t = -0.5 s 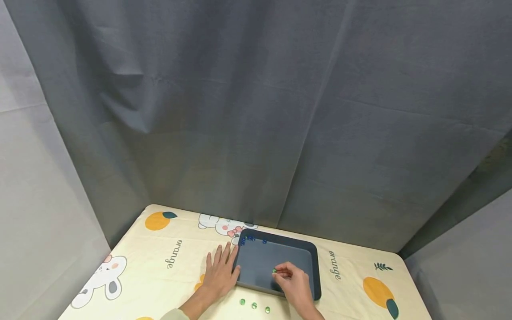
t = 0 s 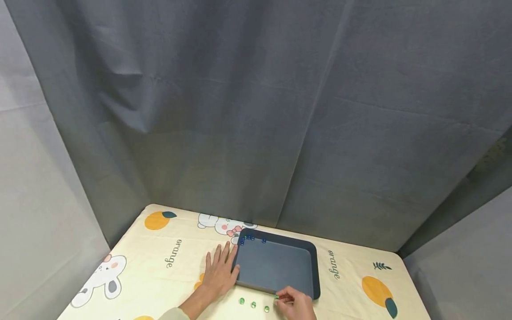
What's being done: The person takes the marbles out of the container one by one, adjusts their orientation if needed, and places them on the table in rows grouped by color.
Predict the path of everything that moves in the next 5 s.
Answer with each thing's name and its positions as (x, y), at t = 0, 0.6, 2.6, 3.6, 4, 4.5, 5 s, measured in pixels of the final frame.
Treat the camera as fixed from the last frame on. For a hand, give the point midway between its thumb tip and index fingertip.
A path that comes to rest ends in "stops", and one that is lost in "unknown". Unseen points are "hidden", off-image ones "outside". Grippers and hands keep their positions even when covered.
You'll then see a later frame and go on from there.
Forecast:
green glass marble: (277, 297) (277, 311) stops
right hand: (282, 295) (283, 309) (282, 310) (282, 291) (276, 263) (264, 246) (258, 240)

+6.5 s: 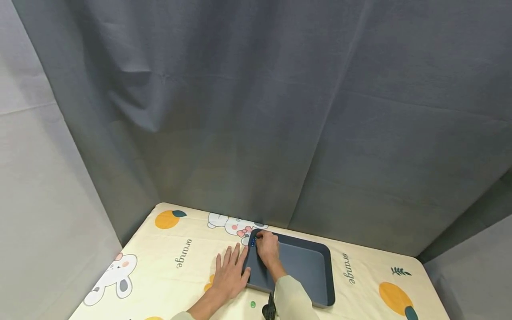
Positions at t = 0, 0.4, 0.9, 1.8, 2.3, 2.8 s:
green glass marble: hidden hidden hidden (258, 236) (264, 240) (275, 246)
right hand: (265, 235) (265, 235) (265, 234) (265, 235) (270, 239) (282, 245)

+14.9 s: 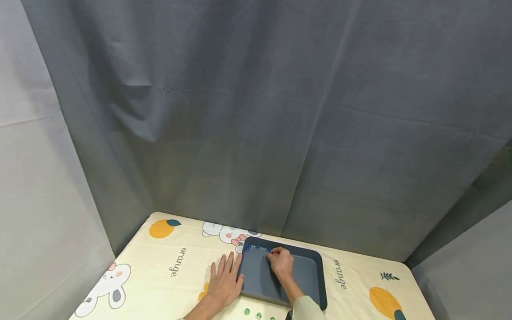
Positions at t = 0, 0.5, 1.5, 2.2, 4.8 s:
blue glass marble: (268, 250) (268, 251) (270, 255) (268, 283) hidden
right hand: (277, 250) (276, 249) (278, 254) (274, 281) (265, 316)

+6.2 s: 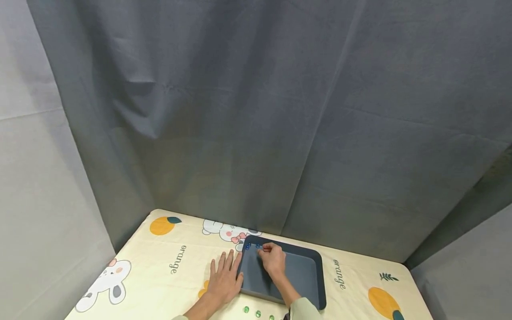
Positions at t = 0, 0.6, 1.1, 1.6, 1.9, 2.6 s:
blue glass marble: (258, 246) (258, 246) (258, 247) (257, 247) (258, 248) (265, 254)

